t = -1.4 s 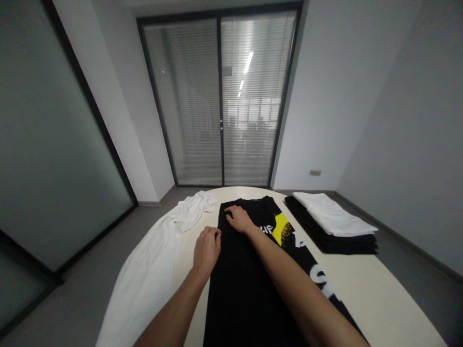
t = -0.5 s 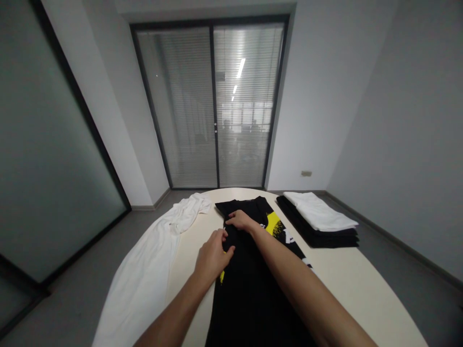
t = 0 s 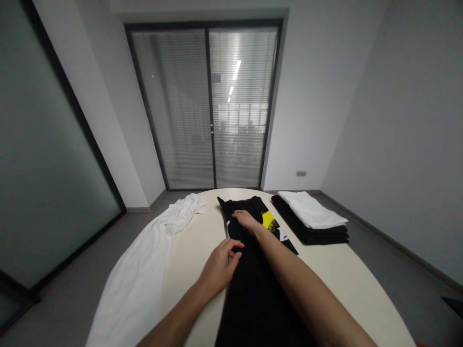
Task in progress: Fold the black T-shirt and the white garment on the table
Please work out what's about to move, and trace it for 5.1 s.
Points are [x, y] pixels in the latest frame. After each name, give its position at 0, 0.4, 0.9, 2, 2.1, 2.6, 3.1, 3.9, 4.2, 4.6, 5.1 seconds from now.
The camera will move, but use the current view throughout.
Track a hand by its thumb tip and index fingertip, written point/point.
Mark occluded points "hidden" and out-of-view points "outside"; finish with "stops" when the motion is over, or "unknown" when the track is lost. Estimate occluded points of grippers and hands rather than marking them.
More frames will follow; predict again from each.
black T-shirt with yellow and white print: [255, 260] [262, 260] [266, 261] [266, 256] [265, 256] [265, 255] [271, 268] [271, 271] stops
left hand: [238, 254]/[244, 249] [252, 286]/[268, 281] [258, 299]/[272, 273] [259, 309]/[270, 274] [257, 305]/[268, 271] [255, 295]/[252, 283] [251, 333]/[255, 301] [271, 326]/[276, 330] [276, 337]/[281, 339] outside outside/[292, 339]
right hand: [232, 216]/[230, 217] [239, 214]/[240, 219] [253, 211]/[250, 207] [242, 215]/[245, 209] [243, 214]/[246, 208] [252, 208]/[252, 208] [267, 237]/[265, 233] [276, 254]/[266, 254] [279, 259]/[274, 262] [258, 251]/[262, 253] [258, 245]/[261, 249]

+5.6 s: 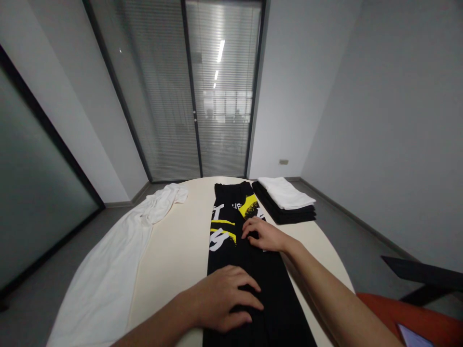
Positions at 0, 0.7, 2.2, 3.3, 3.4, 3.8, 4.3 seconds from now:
left hand: [254, 328]/[264, 315] [270, 323]/[266, 322] [254, 295]/[261, 273] [244, 236]/[247, 230] [241, 234]/[245, 229] [234, 238]/[239, 236] [238, 242]/[239, 244]
right hand: [250, 238]/[242, 240] [246, 229]/[244, 232] [246, 220]/[242, 215] [240, 210]/[240, 207] [240, 211]/[238, 208] [236, 208]/[235, 208] [235, 207]/[232, 206]

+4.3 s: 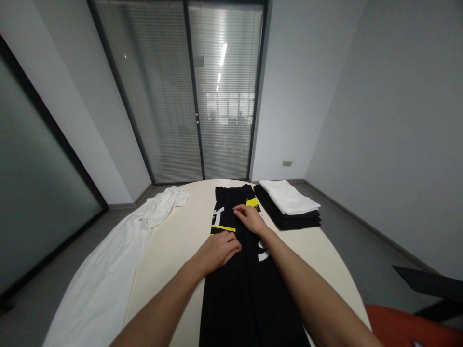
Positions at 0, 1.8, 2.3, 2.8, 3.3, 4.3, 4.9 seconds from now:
black T-shirt with yellow and white print: [245, 256] [245, 273] [243, 272] [244, 267] stops
right hand: [236, 212]/[233, 210] [232, 221]/[236, 222] [234, 217]/[233, 217] [223, 198]/[223, 196] [224, 189]/[225, 190] [230, 201]/[232, 201] [223, 197]/[222, 192]

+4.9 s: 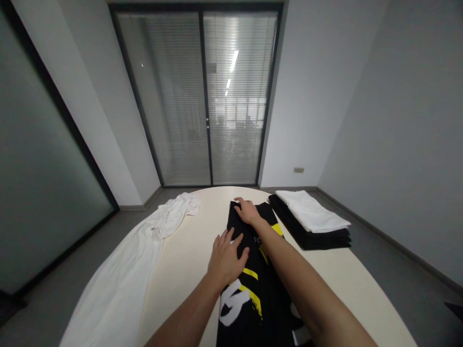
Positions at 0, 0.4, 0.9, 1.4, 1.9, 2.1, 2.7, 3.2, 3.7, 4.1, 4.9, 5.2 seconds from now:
black T-shirt with yellow and white print: [265, 294] [265, 291] [264, 296] [263, 300] [262, 299] [262, 299] [262, 302] [260, 297] [258, 294] [252, 278] [252, 271] [251, 275]
left hand: [246, 249]/[242, 235] [240, 246]/[239, 234] [250, 257]/[252, 240] [258, 263]/[266, 249] [261, 263]/[272, 257] [262, 263]/[270, 254] [283, 313]/[287, 279] [233, 240]/[233, 232] [232, 243]/[230, 232] [223, 238]/[221, 226] [252, 261]/[257, 248] [253, 280]/[263, 275]
right hand: [237, 208]/[235, 201] [235, 208]/[229, 203] [244, 212]/[237, 211] [267, 228]/[267, 228] [265, 221]/[268, 223] [265, 218]/[267, 219] [262, 222]/[259, 215] [275, 223]/[274, 219] [276, 228]/[273, 228] [266, 224]/[258, 215] [260, 224]/[258, 215] [261, 230]/[256, 225]

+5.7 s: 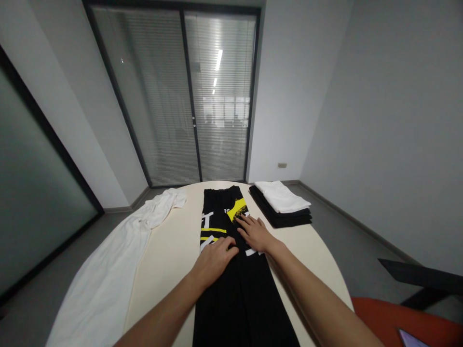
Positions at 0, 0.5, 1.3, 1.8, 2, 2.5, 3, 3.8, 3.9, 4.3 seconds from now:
black T-shirt with yellow and white print: [230, 252] [230, 249] [229, 250] [229, 250] [229, 250] [230, 250] [230, 250] [231, 251] [232, 246] [231, 240]
left hand: [231, 253]/[236, 251] [238, 277]/[244, 274] [257, 331]/[258, 326] outside outside outside outside [245, 287]/[243, 284] [240, 265]/[238, 268] [239, 251]/[237, 260]

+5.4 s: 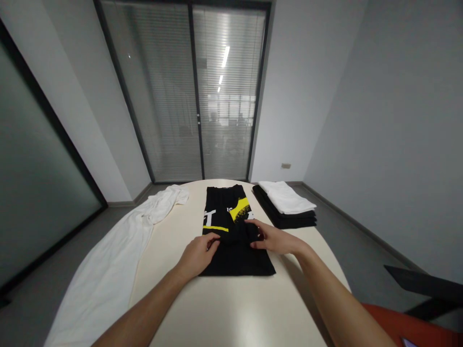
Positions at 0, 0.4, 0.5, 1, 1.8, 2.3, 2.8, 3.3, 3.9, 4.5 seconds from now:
black T-shirt with yellow and white print: [231, 231] [231, 226] [230, 226] [230, 224] [228, 256] [228, 257] [228, 257] [228, 257] [227, 248] [229, 265]
left hand: [219, 242]/[222, 239] [210, 227]/[212, 220] [210, 228]/[210, 215] [220, 256]/[221, 248] [220, 313]/[221, 307] [206, 248]/[207, 245] [208, 254]/[213, 247] [210, 254]/[221, 253] [206, 231]/[208, 219] [203, 250]/[207, 243]
right hand: [252, 247]/[246, 220] [251, 224]/[252, 201] [251, 225]/[248, 204] [247, 267]/[245, 250] [251, 338]/[249, 324] [244, 246]/[250, 246] [242, 255]/[244, 245] [244, 263]/[232, 247] [238, 233]/[233, 222] [244, 254]/[235, 241]

